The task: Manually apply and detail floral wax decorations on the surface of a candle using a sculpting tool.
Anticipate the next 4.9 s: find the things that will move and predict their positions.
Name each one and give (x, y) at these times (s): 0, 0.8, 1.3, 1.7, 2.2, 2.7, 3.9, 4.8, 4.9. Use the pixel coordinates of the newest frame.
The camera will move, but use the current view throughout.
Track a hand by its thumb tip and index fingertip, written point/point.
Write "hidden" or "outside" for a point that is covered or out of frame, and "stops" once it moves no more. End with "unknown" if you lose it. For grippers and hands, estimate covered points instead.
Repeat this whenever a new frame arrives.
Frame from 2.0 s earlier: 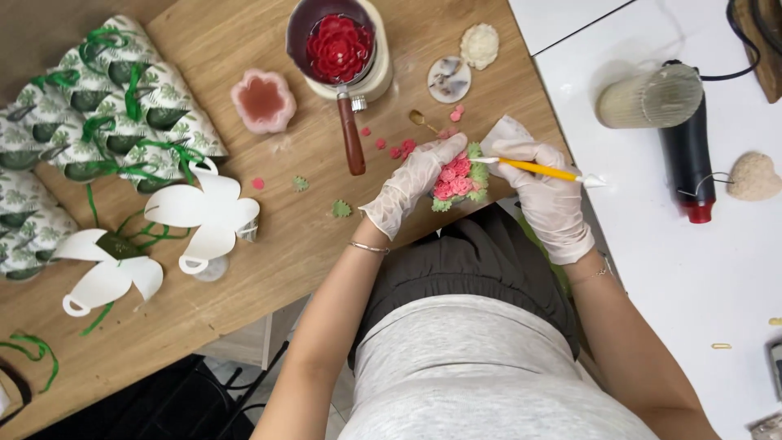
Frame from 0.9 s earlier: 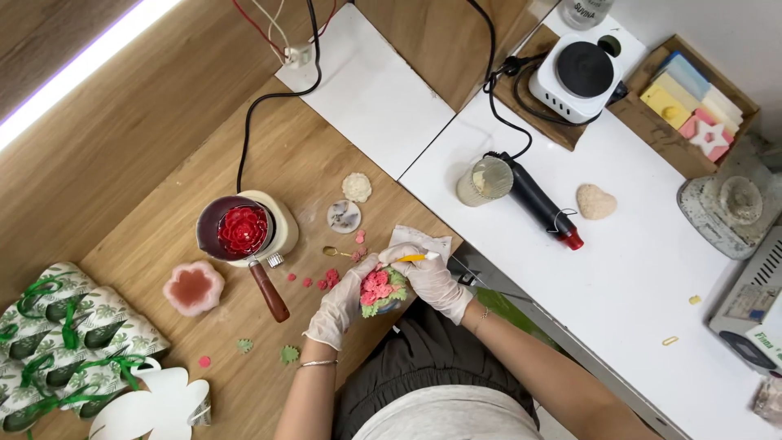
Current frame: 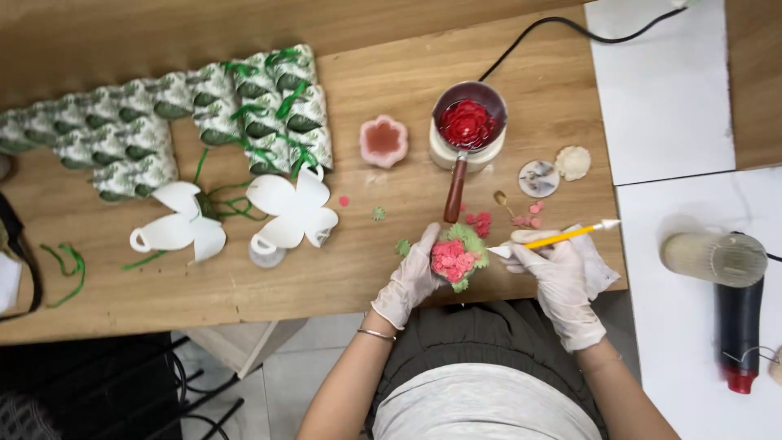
candle decorated with pink flowers and green leaves: (456, 258) (377, 227) (381, 222) (391, 224) (406, 220) (423, 222) (573, 237) (560, 249) (559, 249)
yellow sculpting tool with white tips: (553, 238) (417, 211) (417, 214) (428, 209) (437, 205) (527, 211) (606, 242) (611, 236) (641, 236)
left hand: (434, 226)/(462, 237) (346, 218)/(373, 209) (352, 216)/(378, 203) (366, 218)/(386, 208) (382, 210)/(402, 202) (396, 208)/(416, 204) (491, 170)/(516, 176) (547, 201)/(586, 219) (551, 214)/(581, 217)
right hand: (518, 248)/(520, 237) (389, 233)/(393, 224) (386, 230)/(391, 221) (399, 226)/(403, 219) (408, 219)/(414, 210) (506, 222)/(494, 219) (596, 242)/(590, 232) (586, 246)/(574, 234) (616, 239)/(597, 238)

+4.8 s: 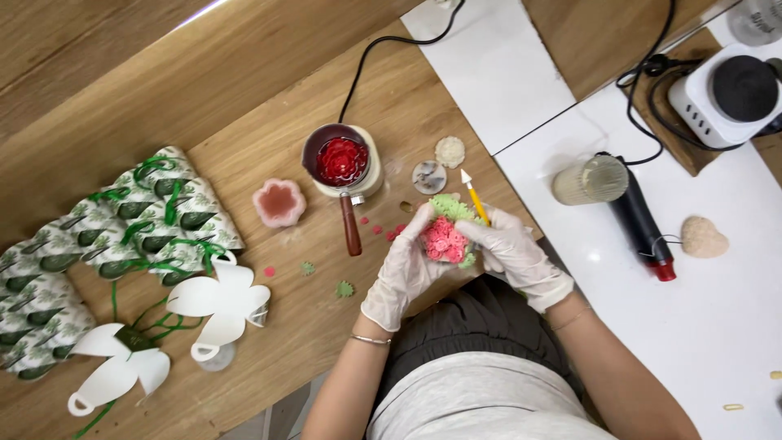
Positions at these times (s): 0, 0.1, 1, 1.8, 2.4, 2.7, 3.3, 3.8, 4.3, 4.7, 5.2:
candle decorated with pink flowers and green leaves: (447, 236) (446, 237) (410, 225) (404, 227) (401, 230) (394, 232) (349, 280) (316, 291) (319, 286) (326, 283) (338, 287)
yellow sculpting tool with white tips: (479, 207) (499, 197) (500, 197) (453, 188) (439, 185) (426, 189) (380, 202) (363, 234) (350, 249) (349, 255) (355, 240)
left hand: (415, 204)/(456, 201) (423, 213)/(451, 202) (367, 200)/(405, 189) (382, 195)/(409, 201) (385, 194)/(403, 205) (375, 197)/(394, 208) (314, 262)/(345, 262) (273, 289)/(318, 271) (278, 282)/(317, 264) (284, 275)/(318, 261) (310, 266)/(330, 263)
right hand: (464, 225)/(455, 218) (481, 208)/(472, 212) (451, 199)/(465, 195) (417, 214)/(428, 202) (407, 205)/(413, 204) (397, 208)/(397, 210) (360, 214)/(363, 217) (348, 257)/(347, 258) (334, 274)/(331, 270) (334, 278)/(328, 270) (340, 270)/(337, 271)

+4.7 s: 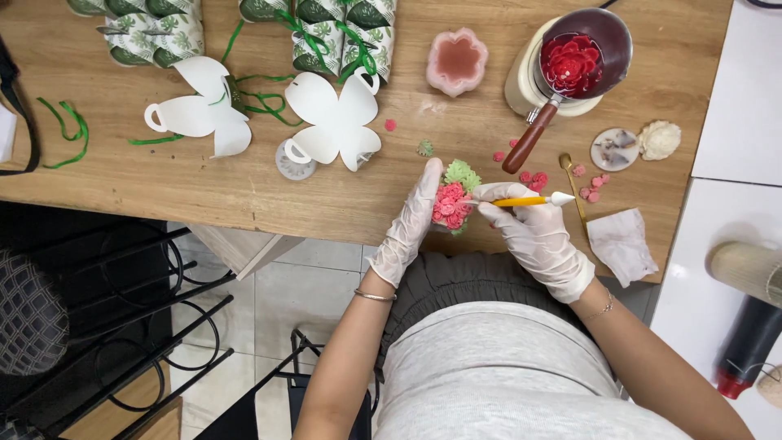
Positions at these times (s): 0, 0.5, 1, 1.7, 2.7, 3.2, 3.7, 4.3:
candle decorated with pink flowers and green leaves: (455, 200) (466, 214) (481, 217) (547, 203) (572, 201) (581, 202) (560, 190) (581, 194)
yellow sculpting tool with white tips: (518, 200) (529, 188) (541, 184) (657, 190) (652, 236) (644, 240) (692, 229) (736, 227)
pink wax flower: hidden hidden hidden hidden hidden hidden (612, 195) (613, 174)
left hand: (430, 166)/(456, 172) (460, 177)/(473, 186) (487, 178)/(491, 195) (561, 168)/(563, 190) (587, 192)/(582, 187) (596, 205)/(586, 190) (575, 181)/(559, 168) (579, 160)/(591, 166)
right hand: (484, 209)/(482, 197) (488, 205)/(484, 202) (502, 206)/(497, 198) (639, 183)/(645, 183) (606, 220)/(605, 215) (608, 224)/(606, 221) (645, 205)/(645, 201) (675, 210)/(694, 204)

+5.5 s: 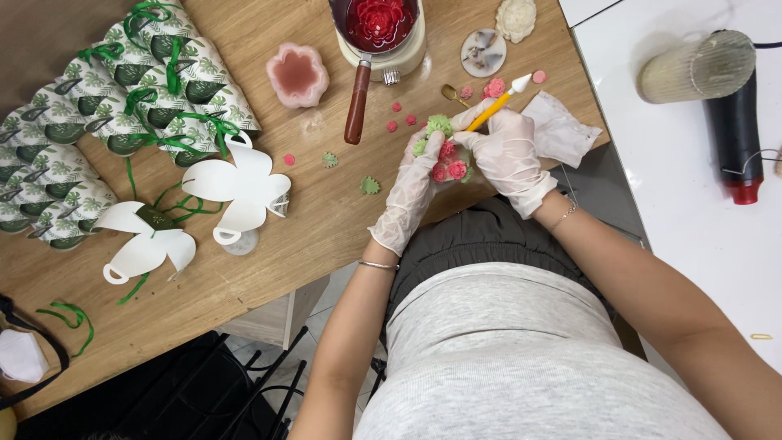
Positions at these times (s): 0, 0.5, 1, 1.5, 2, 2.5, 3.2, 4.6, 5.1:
candle decorated with pink flowers and green leaves: (446, 156) (441, 154) (391, 184) (372, 183) (407, 150) (414, 144) (424, 144) (413, 146) (418, 147)
yellow sculpting tool with white tips: (489, 112) (492, 105) (463, 106) (440, 106) (488, 123) (499, 112) (490, 108) (470, 120) (475, 114)
left hand: (435, 135)/(442, 124) (421, 128)/(436, 124) (358, 173)/(377, 163) (320, 178)/(363, 158) (376, 142)/(398, 125) (414, 148)/(407, 124) (426, 147)/(414, 129) (390, 139)/(400, 124) (408, 151)/(407, 127)
right hand: (457, 137)/(459, 124) (454, 131)/(457, 122) (420, 130)/(430, 118) (402, 130)/(412, 112) (449, 146)/(456, 135) (461, 135)/(462, 132) (457, 137)/(455, 130) (437, 147)/(435, 138) (446, 143)/(443, 135)

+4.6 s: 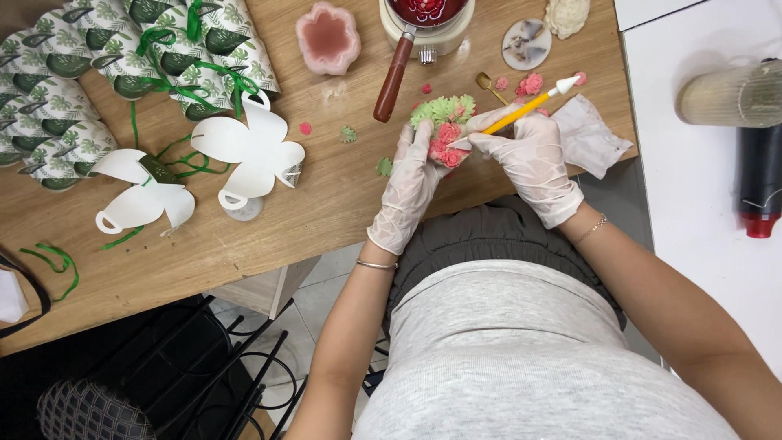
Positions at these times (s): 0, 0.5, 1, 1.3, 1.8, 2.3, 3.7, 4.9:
yellow sculpting tool with white tips: (514, 115) (518, 109) (505, 107) (514, 106) (512, 103) (506, 94) (483, 92) (512, 61)
left hand: (423, 124)/(434, 111) (442, 140)/(442, 115) (450, 149)/(445, 125) (453, 148)/(444, 122) (452, 149)/(446, 124) (455, 143)/(446, 116) (459, 154)/(455, 122) (416, 143)/(412, 123)
right hand: (474, 139)/(473, 129) (483, 136)/(480, 127) (472, 134)/(474, 125) (479, 131)/(484, 121) (480, 128)/(482, 121) (476, 122)/(481, 112) (462, 125)/(464, 122) (484, 84)/(486, 77)

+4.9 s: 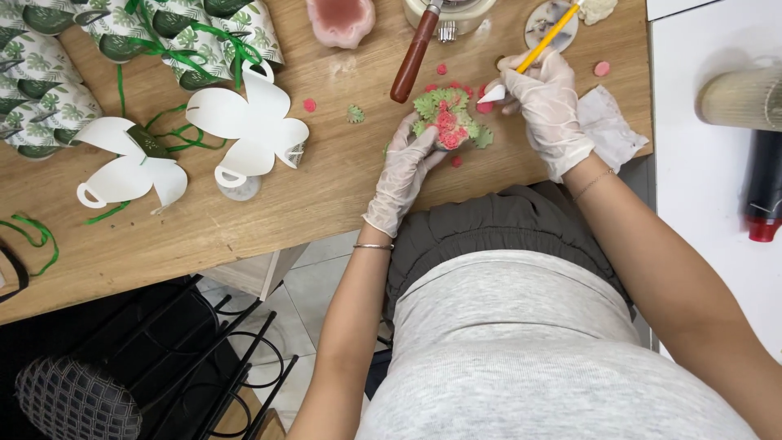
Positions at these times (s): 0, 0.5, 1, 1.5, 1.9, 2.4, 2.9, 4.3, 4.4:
candle decorated with pink flowers and green leaves: (445, 121) (453, 144) (457, 141) (474, 130) (509, 119) (534, 113) (544, 124) (433, 120) (432, 119)
yellow sculpting tool with white tips: (539, 48) (460, 104) (489, 98) (626, 64) (571, 86) (602, 84) (606, 94) (560, 146) (560, 151)
small green wax leaf: hidden hidden hidden hidden hidden (460, 123) hidden (346, 128) (346, 128)
left hand: (429, 130)/(424, 108) (428, 137)/(436, 123) (432, 140)/(440, 126) (445, 130)/(454, 110) (463, 116)/(481, 100) (444, 109)/(476, 103) (372, 109)/(370, 106) (438, 127)/(411, 98) (435, 125)/(409, 96)
right hand: (506, 71)/(509, 64) (452, 123)/(447, 96) (477, 118)/(488, 111) (590, 76)/(592, 70) (533, 118)/(534, 105) (561, 111)/(576, 98) (566, 121)/(584, 99) (503, 135)/(515, 126) (500, 137)/(505, 136)

